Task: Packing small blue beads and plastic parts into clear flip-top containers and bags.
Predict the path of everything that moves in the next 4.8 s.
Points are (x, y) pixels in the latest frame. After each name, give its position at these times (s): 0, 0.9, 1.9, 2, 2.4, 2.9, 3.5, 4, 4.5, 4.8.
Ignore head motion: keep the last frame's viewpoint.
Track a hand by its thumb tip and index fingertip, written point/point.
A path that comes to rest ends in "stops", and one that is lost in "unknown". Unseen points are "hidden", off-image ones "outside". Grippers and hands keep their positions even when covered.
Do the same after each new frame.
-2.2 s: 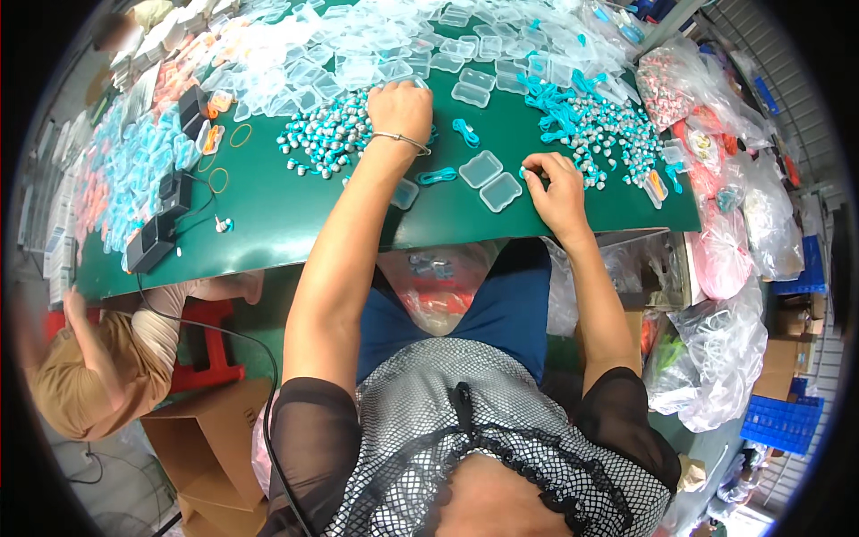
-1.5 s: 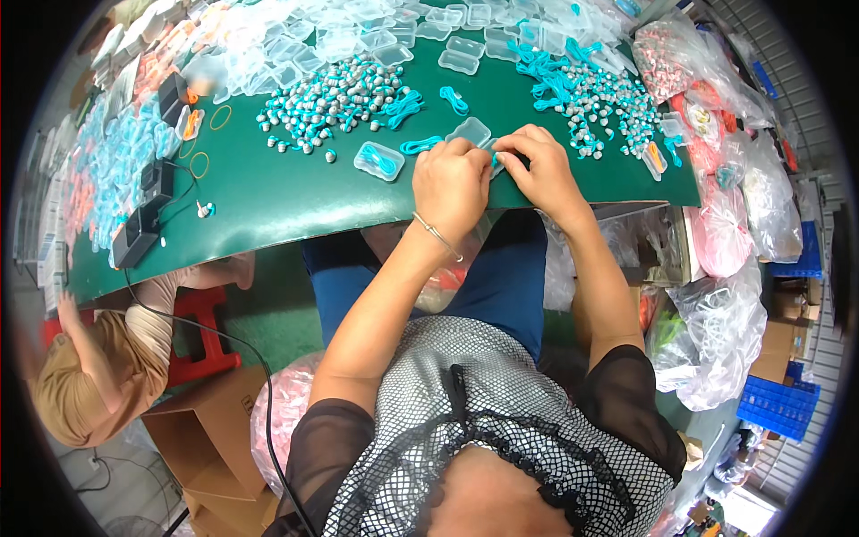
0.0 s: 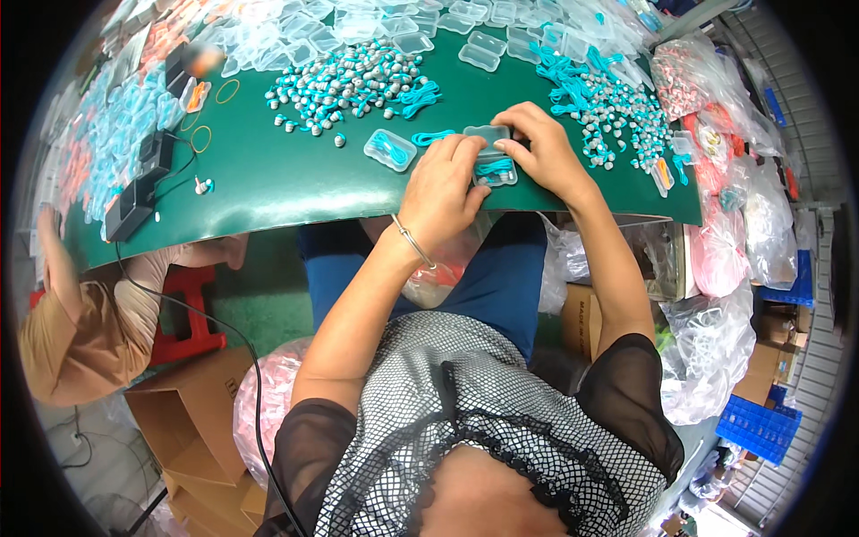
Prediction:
clear flip-top container: (490, 156) (450, 171) (434, 178) (434, 178) (434, 178) hidden hidden hidden hidden hidden
clear flip-top container: (482, 51) (485, 48) (490, 136) (490, 136) (490, 136) (497, 135) (499, 153) (487, 144) (489, 144) (494, 156)
coiled blue cord: (493, 166) (452, 172) (427, 178) (427, 178) hidden hidden hidden hidden hidden hidden
coiled blue cord: hidden hidden hidden hidden hidden (421, 91) (421, 92) (490, 146) (492, 154) (492, 155)
left hand: (482, 190)/(483, 142) (436, 191)/(439, 162) (429, 75)/(431, 77) (428, 74)/(431, 75) (472, 115)/(474, 100) (495, 160)/(487, 139) (485, 172)/(482, 146) (477, 175)/(471, 142) (478, 176)/(478, 138) (481, 169)/(479, 129)
right hand: (503, 137)/(498, 117) (484, 84)/(482, 63) (578, 125)/(582, 121) (570, 117)/(578, 116) (572, 122)/(575, 118) (511, 155)/(511, 146) (444, 91)/(442, 78) (515, 150)/(513, 139) (505, 130)/(499, 109) (502, 157)/(501, 133)

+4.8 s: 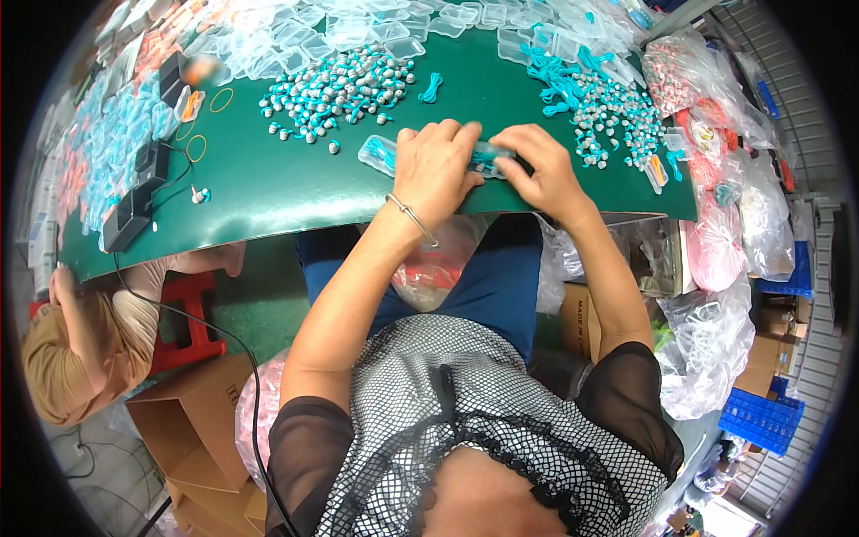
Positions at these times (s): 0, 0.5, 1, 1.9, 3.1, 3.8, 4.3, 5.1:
clear flip-top container: (491, 160) (485, 157) (433, 179) stops
clear flip-top container: (514, 46) (514, 46) (487, 77) (500, 129) (503, 131) stops
coiled blue cord: (489, 158) (461, 168) (432, 179) hidden hidden hidden hidden hidden
left hand: (479, 173)/(476, 133) (476, 168)/(468, 153) (358, 197)/(348, 178) (435, 121)/(437, 110) (484, 150)/(486, 128) (486, 157)/(492, 125) stops
right hand: (499, 160)/(498, 136) (491, 160)/(484, 144) (496, 101)/(488, 95) (585, 149)/(585, 142) (544, 138)/(537, 127) (509, 150)/(514, 143) (521, 143)/(517, 140) (544, 138)/(542, 125)

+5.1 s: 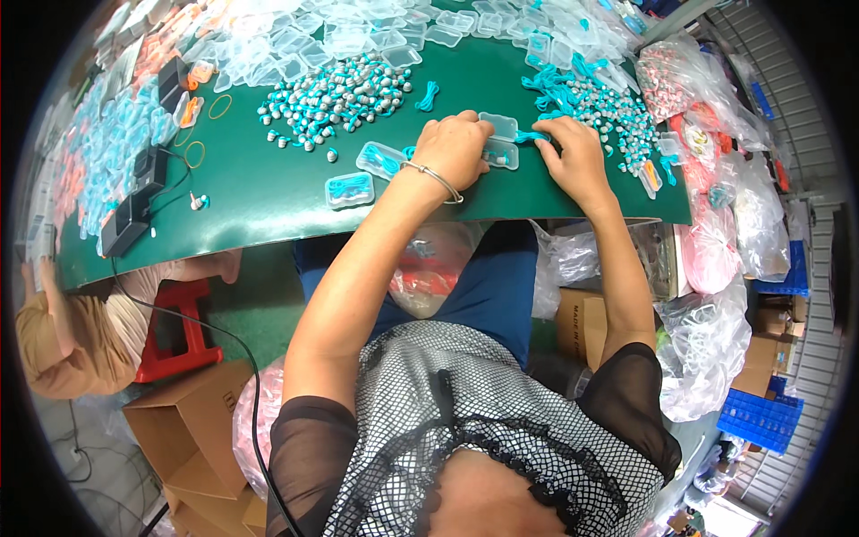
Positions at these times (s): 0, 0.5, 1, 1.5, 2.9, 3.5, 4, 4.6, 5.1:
clear flip-top container: (499, 141) (495, 139) (487, 144) (502, 152) (477, 183) stops
clear flip-top container: hidden hidden hidden hidden (524, 62) (503, 141) stops
coiled blue cord: (529, 137) (493, 147) (485, 153) hidden (476, 181) stops
left hand: (478, 164)/(486, 133) (477, 166)/(483, 134) (471, 163)/(477, 121) (482, 155)/(478, 145) (411, 123)/(409, 108) (396, 105)/(406, 99) (402, 102)/(405, 94) (370, 105)/(378, 99) (422, 113)/(430, 108)
right hand: (537, 145)/(535, 132) (510, 153)/(510, 146) (499, 140)/(503, 124) (495, 163)/(495, 145) (520, 66)/(530, 47) (525, 150)/(517, 146) (556, 125)/(552, 119) (577, 141)/(576, 134) (571, 137)/(571, 131)

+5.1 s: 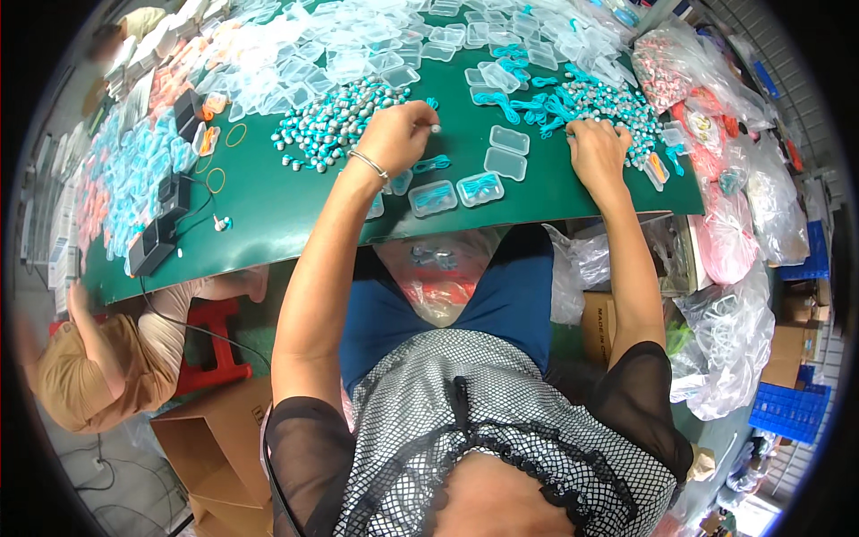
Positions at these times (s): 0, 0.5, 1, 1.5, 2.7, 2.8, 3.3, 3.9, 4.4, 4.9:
clear flip-top container: (506, 152) (506, 152) (508, 155) (502, 151) (509, 148) (508, 149) (510, 149) (515, 151) (518, 143) (488, 178)
left hand: (425, 129)/(433, 123) (461, 143)/(469, 141) (492, 158)/(500, 155) (490, 168)/(497, 141) (490, 172)/(495, 140) (489, 170)/(492, 141) (493, 166)/(504, 121) (494, 166)/(504, 132) (503, 153)/(502, 136) (413, 207)/(415, 155)
right hand: (574, 138)/(573, 133) (548, 161)/(544, 154) (521, 167)/(514, 153) (520, 152)/(513, 142) (521, 142)/(518, 131) (521, 140)/(519, 125) (523, 143)/(522, 125) (536, 170)/(530, 152) (516, 155)/(516, 134) (492, 199)/(493, 162)

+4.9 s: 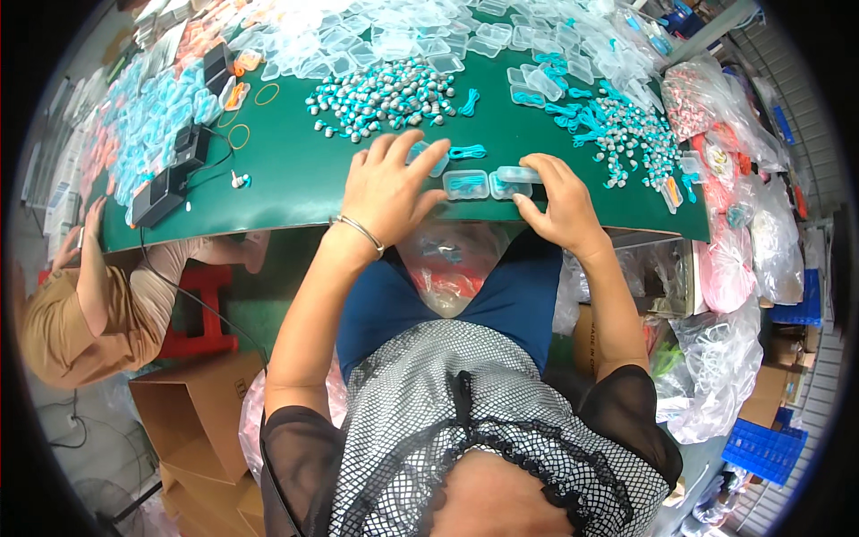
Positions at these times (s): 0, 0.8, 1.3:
clear flip-top container: (429, 158) (428, 161) (427, 176)
clear flip-top container: (395, 170) (407, 150) (419, 182)
clear flip-top container: (509, 187) (508, 177) (461, 199)
clear flip-top container: (518, 175) (508, 167) (465, 188)
left hand: (442, 191)/(452, 141) (441, 184)/(437, 148) (442, 192)/(424, 157)
right hand: (518, 195)/(525, 160) (497, 186)/(505, 158) (454, 208)/(471, 176)

